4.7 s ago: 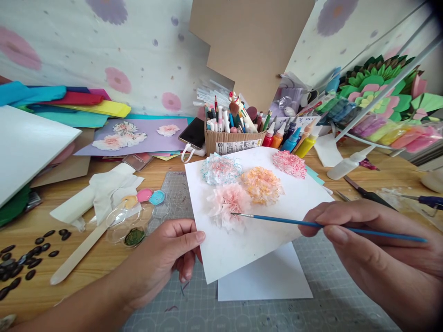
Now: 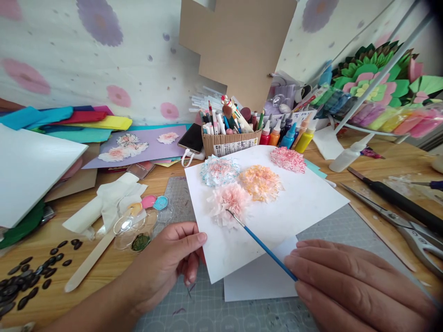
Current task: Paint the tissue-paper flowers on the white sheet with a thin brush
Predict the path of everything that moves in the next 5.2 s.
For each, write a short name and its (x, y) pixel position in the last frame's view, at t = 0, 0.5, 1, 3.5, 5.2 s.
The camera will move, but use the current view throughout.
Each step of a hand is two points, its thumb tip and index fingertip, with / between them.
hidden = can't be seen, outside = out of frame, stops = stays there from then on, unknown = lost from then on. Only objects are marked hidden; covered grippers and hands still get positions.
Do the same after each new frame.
thin blue paintbrush: hidden hidden (272, 258) hidden (315, 221)
white sheet with tissue-paper flowers: (255, 201) (251, 202) (251, 201) (244, 203) (246, 203)

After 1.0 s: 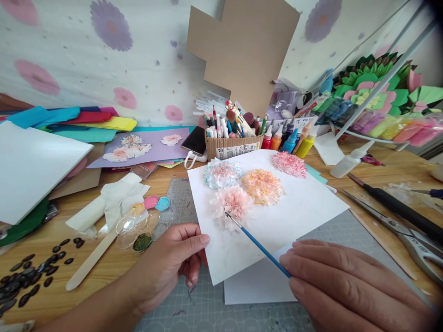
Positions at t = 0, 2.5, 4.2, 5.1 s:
thin blue paintbrush: (274, 261) hidden (317, 225) hidden

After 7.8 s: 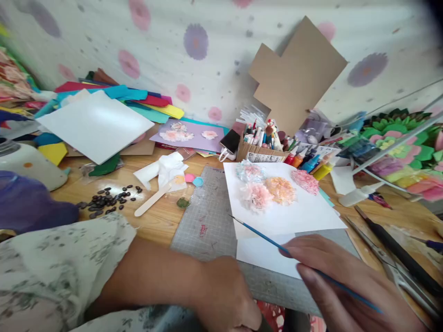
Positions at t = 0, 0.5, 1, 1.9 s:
thin blue paintbrush: (298, 258) (188, 200) (202, 190) (329, 215)
right hand: (301, 270)/(288, 256) (186, 200)/(184, 204) (204, 192)/(201, 193) (337, 219)/(338, 212)

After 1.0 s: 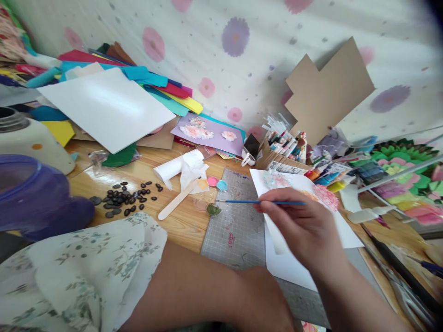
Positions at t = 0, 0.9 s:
thin blue paintbrush: (260, 202) (371, 237)
white sheet with tissue-paper flowers: (298, 191) (341, 207)
left hand: outside (291, 248)/(296, 257)
right hand: (261, 204)/(259, 205) (378, 242)/(382, 235)

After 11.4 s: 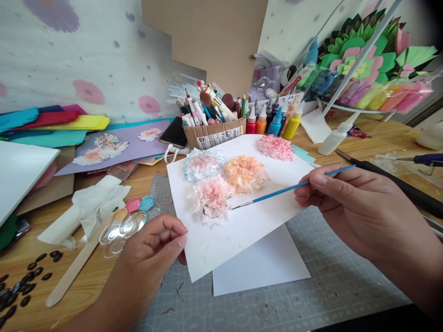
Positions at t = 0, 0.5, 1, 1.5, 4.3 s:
thin blue paintbrush: hidden (306, 183) (177, 305) (95, 267) (288, 181)
left hand: (185, 235)/(180, 238) (176, 245)/(180, 246) outside outside (191, 271)/(202, 273)

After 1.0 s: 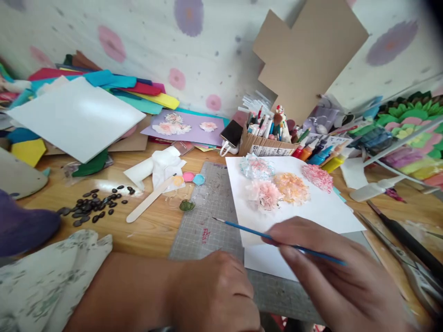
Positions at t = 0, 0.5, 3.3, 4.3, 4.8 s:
thin blue paintbrush: (276, 240) (193, 204) (337, 203) (332, 211) (335, 209)
left hand: outside/(231, 331) outside (242, 237)/(253, 241) unknown
right hand: (289, 250)/(278, 240) (195, 204)/(191, 207) (360, 196)/(352, 202) (354, 203)/(347, 207) (357, 202)/(351, 207)

